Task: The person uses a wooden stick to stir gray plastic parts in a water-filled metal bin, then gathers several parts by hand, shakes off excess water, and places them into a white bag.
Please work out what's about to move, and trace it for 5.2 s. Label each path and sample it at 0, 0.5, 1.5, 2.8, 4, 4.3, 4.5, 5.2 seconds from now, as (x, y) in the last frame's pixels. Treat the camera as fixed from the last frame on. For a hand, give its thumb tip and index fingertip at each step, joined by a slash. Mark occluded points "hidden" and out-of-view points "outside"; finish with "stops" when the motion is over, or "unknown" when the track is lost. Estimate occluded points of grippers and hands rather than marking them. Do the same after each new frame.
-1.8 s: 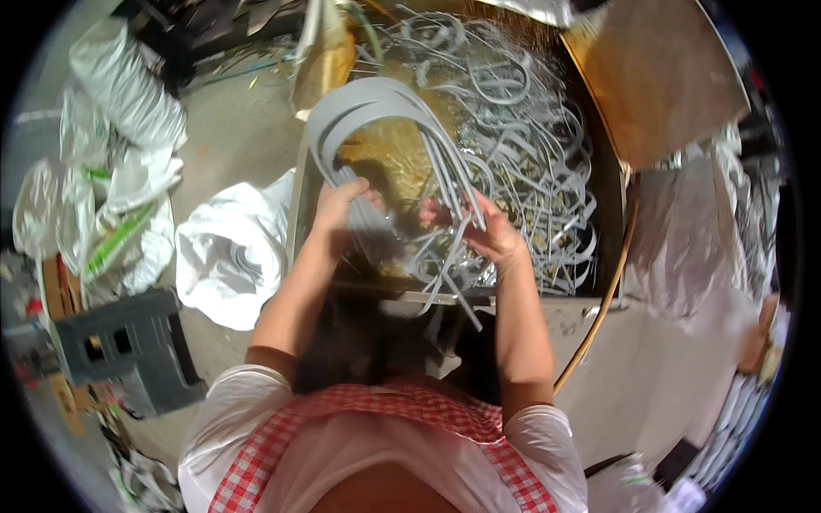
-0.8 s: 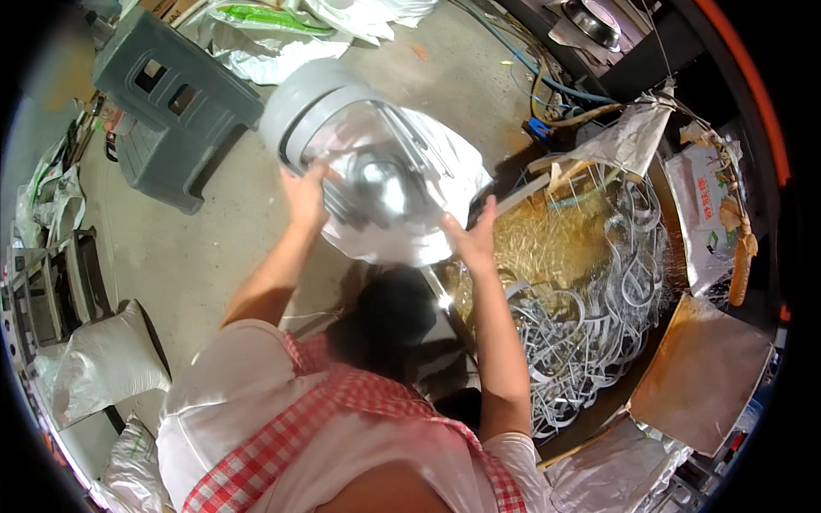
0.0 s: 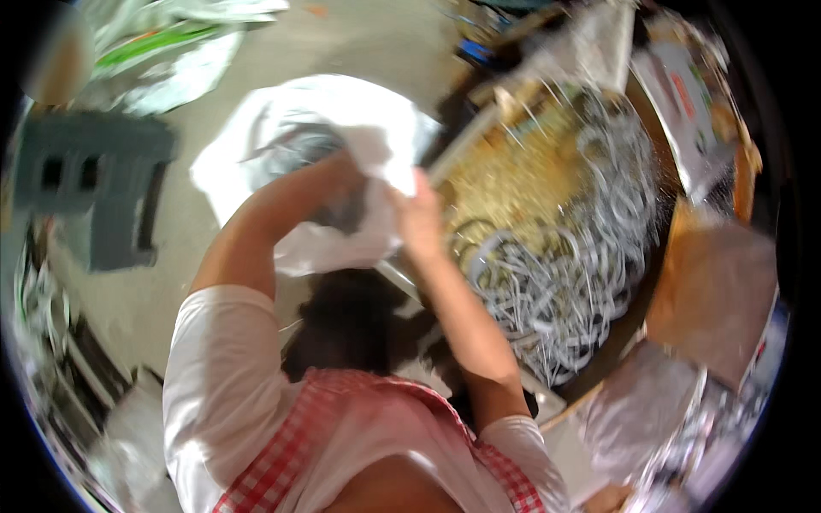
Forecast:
bunch of gray plastic handles: (327, 180) (306, 180) hidden hidden hidden hidden hidden hidden
bunch of gray plastic handles: hidden hidden (523, 200) (509, 234) (518, 237) (545, 228) (513, 225) (506, 232)
left hand: (365, 182)/(366, 182) (324, 194)/(320, 195) (528, 238)/(527, 223) (522, 221)/(519, 216) (539, 244)/(539, 237) (550, 281)/(553, 267) (546, 265)/(543, 253) (540, 240)/(539, 233)
right hand: (386, 187)/(391, 168) (468, 244)/(493, 241) (559, 245)/(561, 232) (544, 313)/(550, 295) (523, 295)/(533, 288) (594, 274)/(583, 283) (617, 296)/(606, 300) (508, 245)/(515, 225)

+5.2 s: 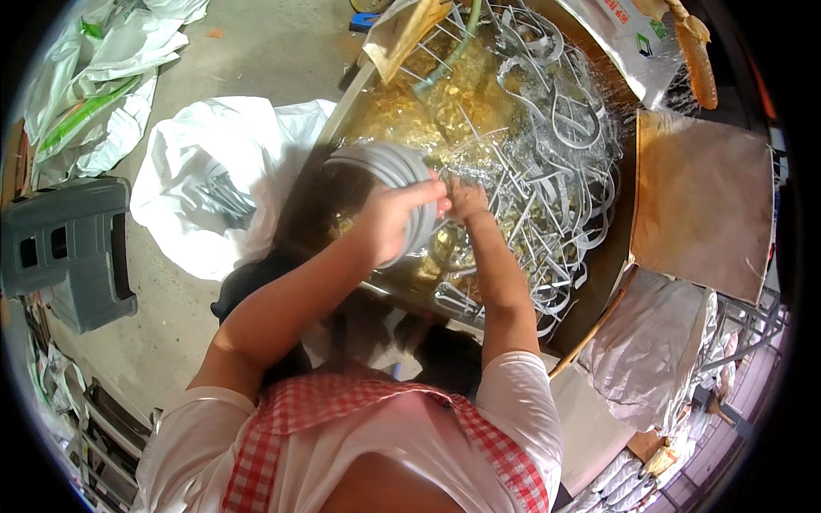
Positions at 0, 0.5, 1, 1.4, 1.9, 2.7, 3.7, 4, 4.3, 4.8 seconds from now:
bunch of gray plastic handles: (398, 186) (421, 165) (463, 209) (462, 187) (432, 196) (424, 178) (519, 137) (503, 139) (492, 114) (428, 60)
left hand: (439, 184)/(441, 178) (464, 208)/(459, 189) (489, 222)/(505, 199) (478, 240)/(497, 200) (467, 211)/(468, 200) (465, 215)/(465, 196) (476, 221)/(426, 109) (450, 189)/(435, 139) (439, 172)/(435, 134) (399, 143)/(375, 101)
right hand: (449, 204)/(453, 181) (536, 238)/(534, 223) (516, 265)/(503, 249) (545, 218)/(545, 213) (493, 203)/(495, 188) (511, 186)/(512, 168) (538, 159)/(538, 150) (560, 196)/(542, 154) (569, 271)/(501, 201) (533, 230)/(551, 203)

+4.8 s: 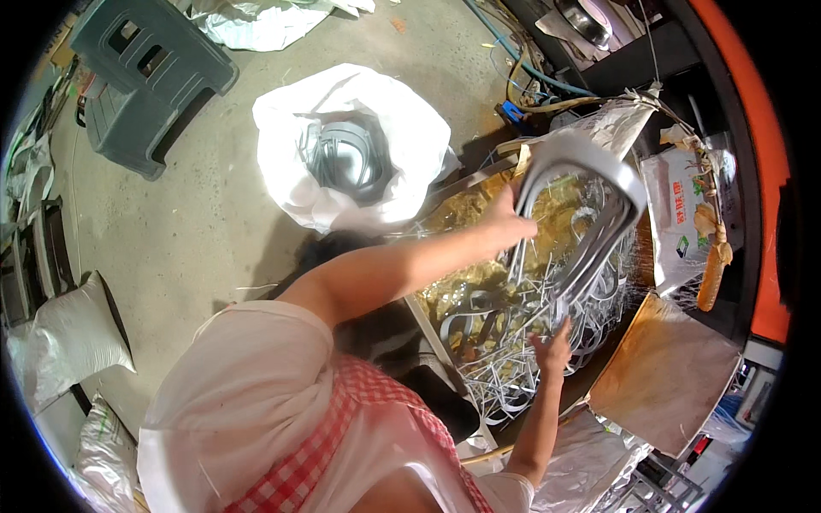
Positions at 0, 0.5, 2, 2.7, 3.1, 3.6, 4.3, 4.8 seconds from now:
white woven bag: (351, 149) (358, 146) (409, 147) (422, 141) stops
bunch of gray plastic handles: (580, 199) (335, 134) (397, 145) (395, 145) (396, 135) hidden hidden hidden
bunch of gray plastic handles: hidden hidden hidden hidden hidden (482, 311) (499, 236) (506, 267)
left hand: (536, 231)/(531, 195) (300, 171)/(299, 165) (409, 162)/(408, 159) (417, 165)/(394, 161) (392, 138)/(384, 146) (490, 307)/(496, 293) (525, 244)/(516, 245) (514, 274)/(519, 266)
right hand: (541, 334)/(564, 322) (426, 157)/(460, 140) (490, 187)/(494, 178) (547, 256)/(560, 248) (461, 316)/(491, 326) (472, 310)/(469, 311) (548, 348)/(559, 334) (563, 344)/(556, 344)

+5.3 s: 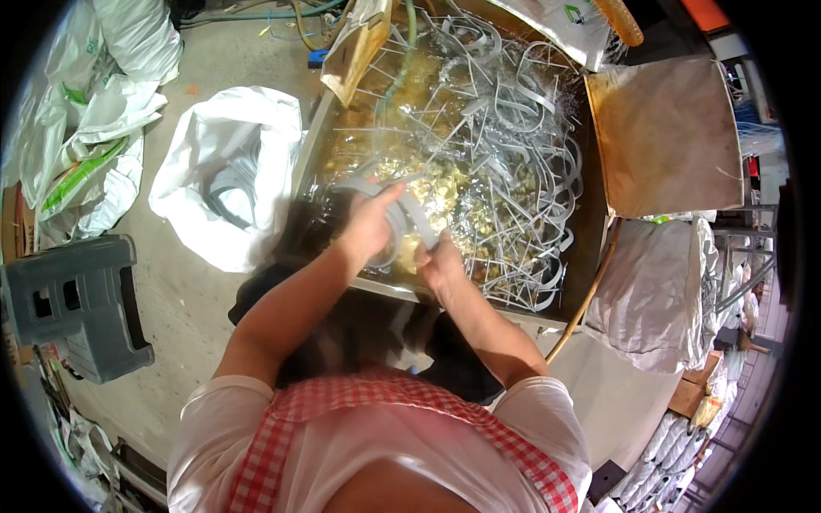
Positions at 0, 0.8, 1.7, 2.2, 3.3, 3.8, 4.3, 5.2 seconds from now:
bunch of gray plastic handles: (378, 215) (359, 163) (370, 183) (409, 186) (420, 130) (419, 131) (389, 105) (175, 111)
left hand: (390, 180)/(389, 177) (382, 189)/(390, 163) (396, 187)/(403, 180) (439, 229)/(438, 203) (402, 168)/(376, 134) (397, 173)/(398, 160) (371, 148)/(365, 139) (198, 170)/(194, 161)
right hand: (451, 228)/(432, 230) (492, 187)/(496, 185) (454, 185)/(463, 188) (457, 187)/(467, 182) (461, 153)/(465, 138) (467, 165)/(475, 123) (445, 224)/(434, 186) (381, 148)/(391, 124)

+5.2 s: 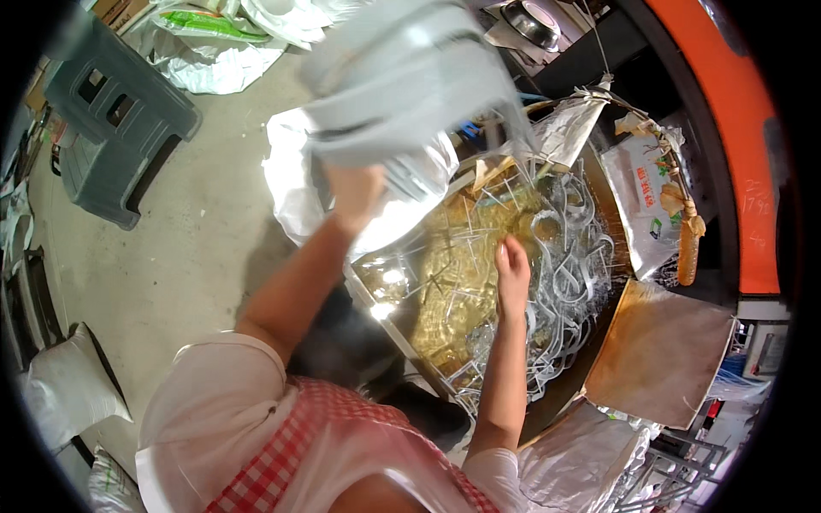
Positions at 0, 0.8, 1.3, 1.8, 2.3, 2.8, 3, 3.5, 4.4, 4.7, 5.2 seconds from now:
white woven bag: (353, 190) (373, 162) (373, 169) stops
bunch of gray plastic handles: (404, 90) (381, 189) hidden hidden hidden hidden hidden hidden hidden hidden hidden
bunch of gray plastic handles: hidden hidden hidden hidden hidden (516, 310) (526, 291) (478, 295) (493, 296) (470, 312) (484, 262)
left hand: (378, 152)/(378, 141) (389, 204)/(391, 199) (372, 156)/(373, 150) (475, 366)/(485, 354) (460, 352)/(470, 340) (456, 346)/(464, 333) (460, 341)/(468, 325) (492, 291)/(493, 290) (481, 323)/(484, 311) (488, 303)/(485, 301) (496, 285)/(494, 277)
right hand: (494, 252)/(508, 238) (434, 207)/(439, 190) (468, 397)/(471, 386) (497, 345)/(524, 357) (442, 325)/(459, 308) (515, 319)/(524, 316) (523, 301)/(530, 302) (491, 302)/(491, 293) (500, 328)/(511, 314) (483, 334)/(488, 332) (481, 290)/(512, 278)

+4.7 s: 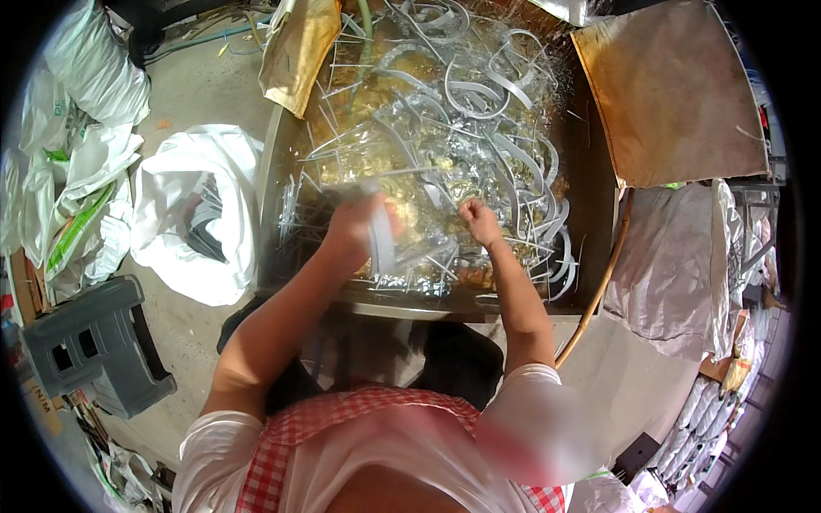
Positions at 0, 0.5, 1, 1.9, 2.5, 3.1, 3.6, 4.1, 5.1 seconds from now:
bunch of gray plastic handles: (380, 231) (323, 184) (336, 149) (381, 201) (369, 206) (366, 170) (418, 227) (416, 237) (422, 133)
left hand: (385, 207)/(390, 204) (357, 191)/(352, 183) (380, 193)/(365, 182) (394, 201)/(397, 178) (398, 206)/(398, 191) (409, 228)/(414, 199) (437, 276)/(461, 232) (408, 273)/(454, 245) (383, 170)/(364, 127)
right hand: (460, 212)/(465, 206) (410, 181)/(425, 142) (523, 160)/(519, 137) (508, 197)/(520, 189) (476, 212)/(477, 203) (505, 229)/(499, 228) (444, 203)/(440, 182) (429, 208)/(416, 169) (487, 175)/(472, 162)

